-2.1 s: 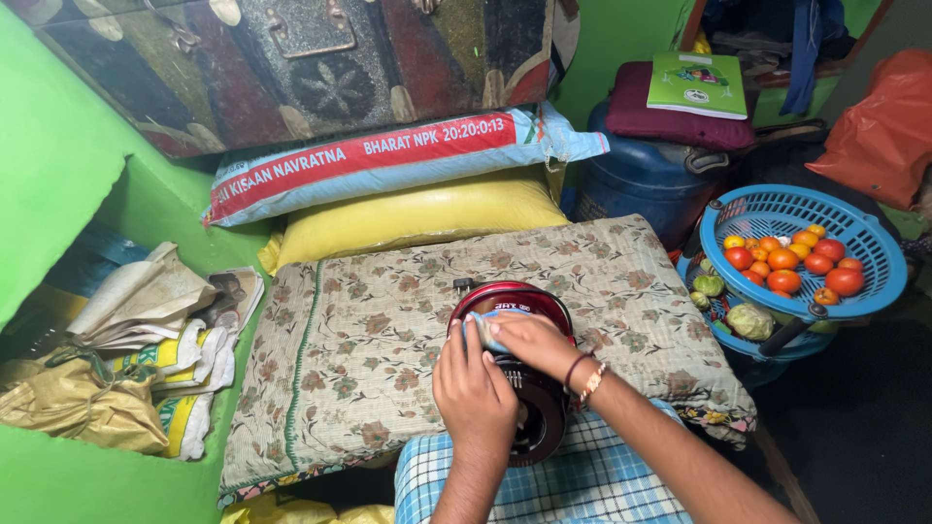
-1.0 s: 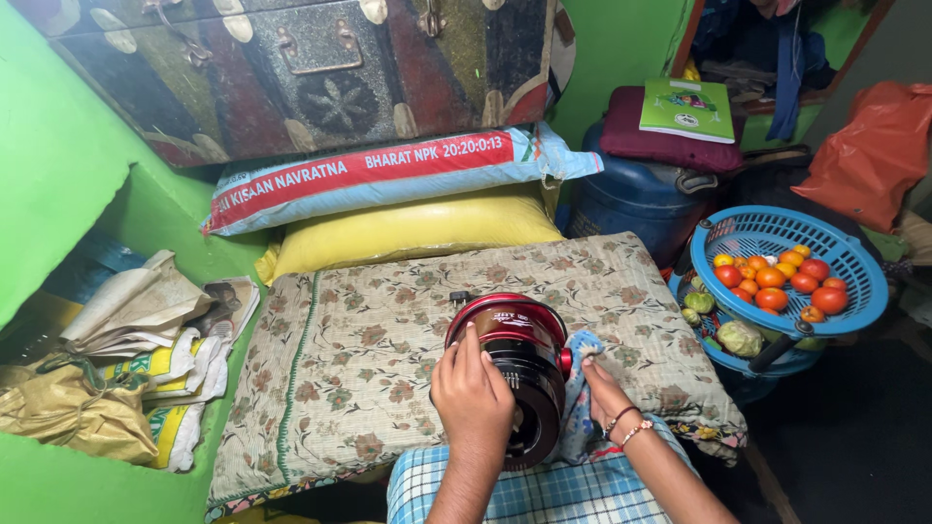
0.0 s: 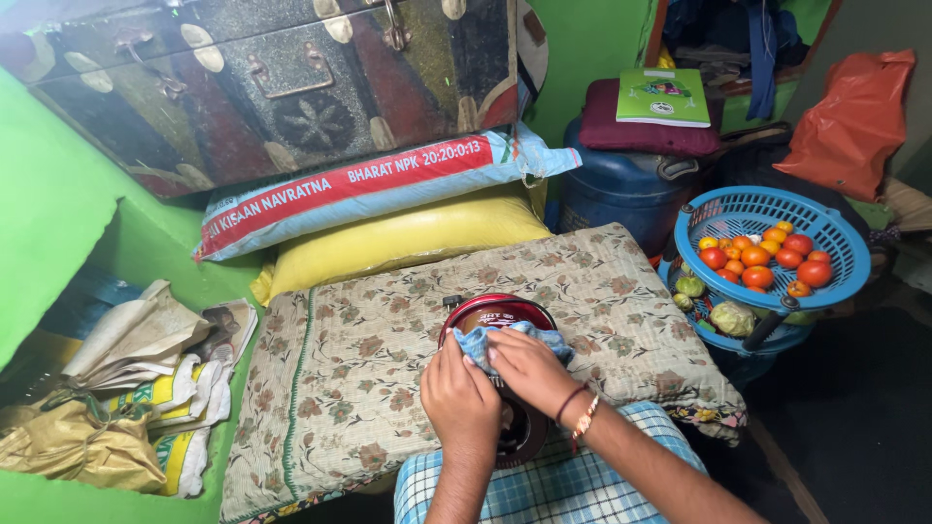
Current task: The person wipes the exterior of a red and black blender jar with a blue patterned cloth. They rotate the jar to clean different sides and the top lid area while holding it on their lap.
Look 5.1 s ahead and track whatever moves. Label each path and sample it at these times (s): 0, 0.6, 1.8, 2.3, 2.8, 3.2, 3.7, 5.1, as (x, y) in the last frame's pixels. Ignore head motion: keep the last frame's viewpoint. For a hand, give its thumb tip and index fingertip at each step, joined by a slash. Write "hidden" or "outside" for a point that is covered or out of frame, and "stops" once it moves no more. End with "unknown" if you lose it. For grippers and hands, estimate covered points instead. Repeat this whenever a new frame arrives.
red and black blender base: (504, 381) (506, 374) (509, 377) (504, 362) (499, 362) (491, 356) (490, 352) (484, 337)
blue floral cloth: (507, 344) (483, 316) (561, 368) (591, 384) (586, 406) (578, 400) (578, 391) (575, 385)
left hand: (470, 361)/(449, 334) (470, 359)/(453, 334) (472, 351)/(458, 325) (482, 319)/(476, 309) (454, 310)/(459, 316) (449, 297)/(449, 300) (467, 285)/(461, 289) (469, 357)/(452, 311)
right hand: (493, 352)/(485, 340) (500, 315)/(493, 312) (568, 366)/(564, 364) (620, 348)/(595, 343) (622, 340)/(576, 348) (604, 353)/(577, 346) (606, 375)/(603, 354) (617, 351)/(591, 340)

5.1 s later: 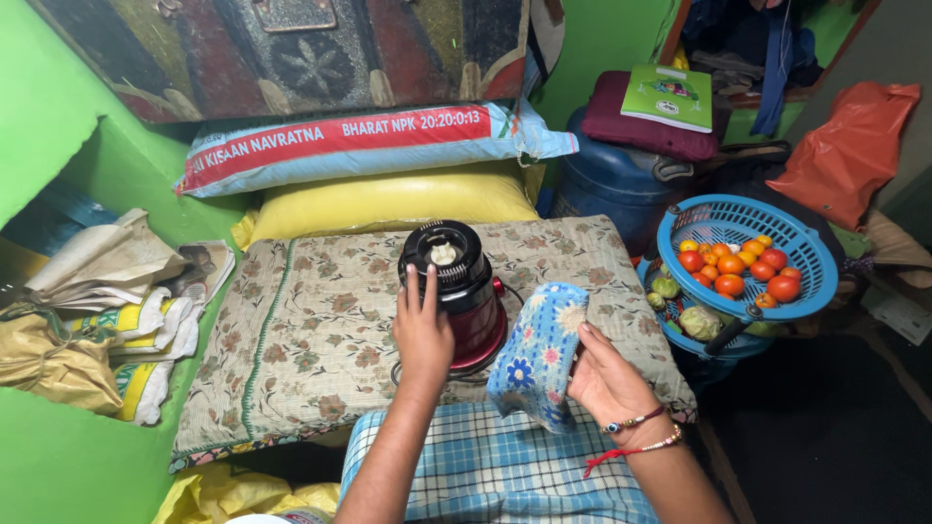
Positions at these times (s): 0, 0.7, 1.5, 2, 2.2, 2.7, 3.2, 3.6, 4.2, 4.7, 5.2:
blue floral cloth: (537, 354) (528, 344) (512, 375) (520, 366) (520, 366) (525, 385) (521, 359) (532, 347) (533, 341) (562, 346) (585, 344)
left hand: (440, 317)/(429, 270) (544, 387)/(515, 340) (496, 373)/(500, 326) (480, 359)/(482, 332) (504, 369)/(478, 332) (494, 365)/(484, 333) (487, 362)/(484, 329) (534, 400)/(523, 345) (545, 410)/(538, 353) (522, 420)/(504, 354) (572, 437)/(537, 385)
right hand: (583, 325)/(560, 312) (553, 357)/(533, 334) (560, 343)/(515, 346) (572, 339)/(535, 333) (559, 347)/(525, 342) (544, 359)/(510, 354) (566, 348)/(533, 338) (564, 360)/(529, 354) (536, 370)/(527, 343) (614, 338)/(570, 318) (638, 340)/(593, 315)

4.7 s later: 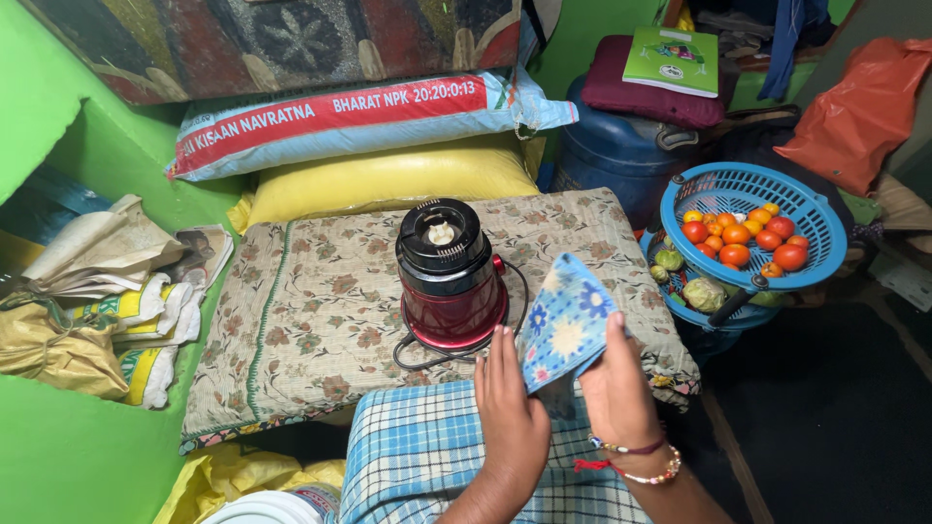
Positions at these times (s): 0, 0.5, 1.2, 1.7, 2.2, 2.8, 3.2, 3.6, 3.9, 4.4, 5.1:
blue floral cloth: (565, 323) (588, 321) (571, 324) (559, 325) (561, 330) (530, 337) (527, 333) (512, 335) (529, 348) (547, 334) (531, 337)
left hand: (524, 398)/(505, 332) (576, 414)/(540, 363) (489, 396)/(491, 339) (467, 390)/(475, 336) (487, 403)/(502, 362) (478, 381)/(477, 324) (529, 355)/(502, 302) (526, 340)/(483, 303) (529, 354)/(487, 308) (545, 400)/(525, 333) (511, 387)/(522, 329)
right hand: (618, 315)/(573, 295) (643, 316)/(597, 291) (646, 303)/(607, 283) (642, 289)/(609, 272) (623, 291)/(586, 277) (597, 301)/(560, 290) (554, 329)/(522, 325) (535, 352)/(506, 349) (560, 328)/(526, 325) (592, 315)/(551, 311) (589, 313)/(526, 318)

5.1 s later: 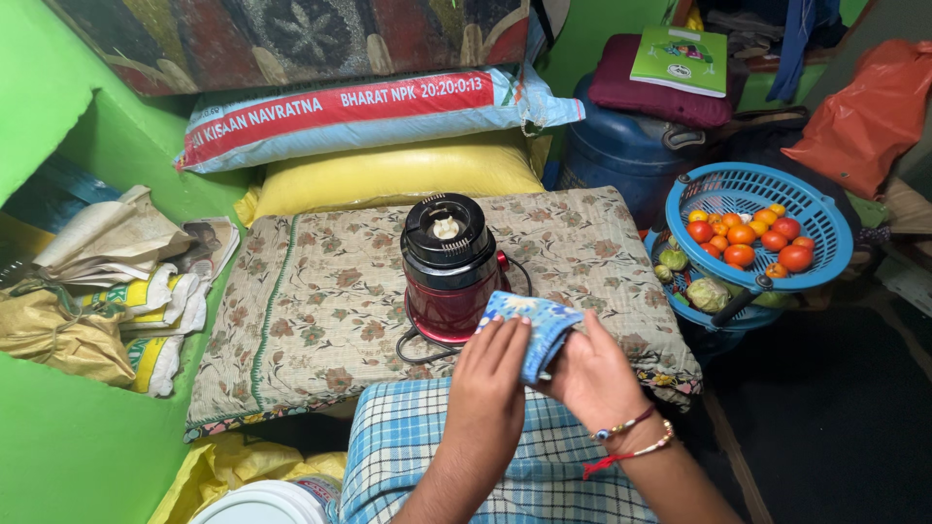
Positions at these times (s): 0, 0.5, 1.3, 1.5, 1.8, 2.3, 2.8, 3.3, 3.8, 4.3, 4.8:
red and black blender base: (450, 268) (450, 268) (450, 268) (459, 268) (458, 269) (457, 272) (459, 284) (445, 292) stops
blue floral cloth: (532, 330) (516, 335) (567, 318) (568, 321) (573, 320) (571, 322) (558, 317) (507, 296) (458, 298) (512, 289) (511, 300)
left hand: (511, 379)/(523, 321) (528, 394)/(537, 340) (435, 253)/(409, 219) (428, 233)/(393, 200) (429, 225)/(397, 204) (428, 231)/(408, 207) (434, 268)/(406, 228) (451, 313)/(428, 263) (474, 324)/(427, 283) (461, 326)/(426, 275) (453, 324)/(416, 275)
right hand: (590, 307)/(527, 312) (543, 335)/(527, 334) (583, 311)/(569, 302) (586, 312)/(572, 302) (590, 310)/(575, 301) (585, 314)/(572, 304) (559, 321)/(550, 307) (510, 330)/(510, 288) (466, 323)/(434, 293) (528, 319)/(517, 270) (533, 333)/(519, 282)

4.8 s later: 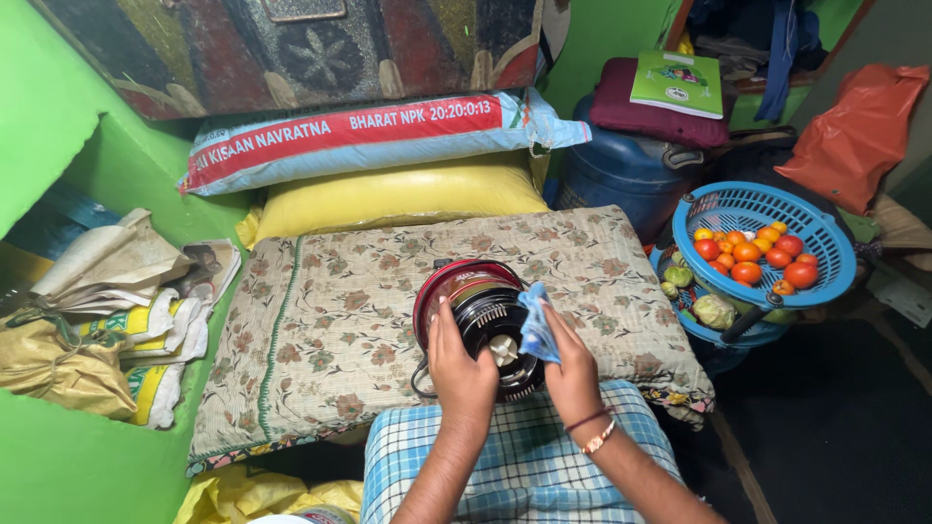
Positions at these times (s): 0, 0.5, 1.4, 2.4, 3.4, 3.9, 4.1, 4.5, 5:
blue floral cloth: (536, 323) (481, 321) (541, 360) (517, 313) (519, 312) (482, 311) (503, 299) (523, 365) (533, 356)
left hand: (479, 348)/(441, 299) (510, 355)/(430, 311) (477, 341)/(423, 293) (474, 330)/(421, 287) (473, 327)/(418, 283) (483, 320)/(417, 288) (478, 322)/(417, 283) stops
right hand: (558, 356)/(544, 305) (495, 347)/(456, 332) (543, 391)/(557, 341) (531, 340)/(496, 311) (544, 345)/(506, 303) (496, 350)/(460, 322) (522, 331)/(479, 300) (553, 399)/(509, 349) (563, 390)/(523, 341)

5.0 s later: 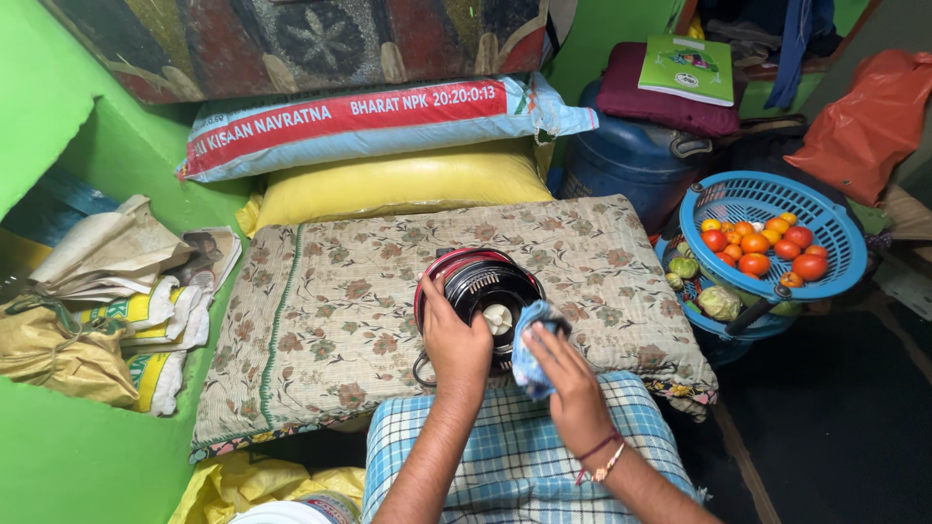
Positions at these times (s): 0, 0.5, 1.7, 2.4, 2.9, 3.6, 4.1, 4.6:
blue floral cloth: (536, 348) (516, 289) (533, 363) (507, 384) (538, 327) (488, 299) (517, 296) (511, 297)
left hand: (476, 313)/(418, 272) (476, 317)/(422, 273) (473, 307)/(419, 267) (471, 309)/(419, 268) (473, 313)/(420, 269) (490, 315)/(427, 280) (478, 333)/(427, 284) (485, 347)/(432, 294)
right hand: (565, 383)/(525, 332) (556, 324)/(507, 281) (565, 398)/(527, 348) (534, 417)/(495, 369) (569, 362)/(533, 309) (505, 336)/(468, 308) (549, 315)/(508, 280) (539, 313)/(497, 288)

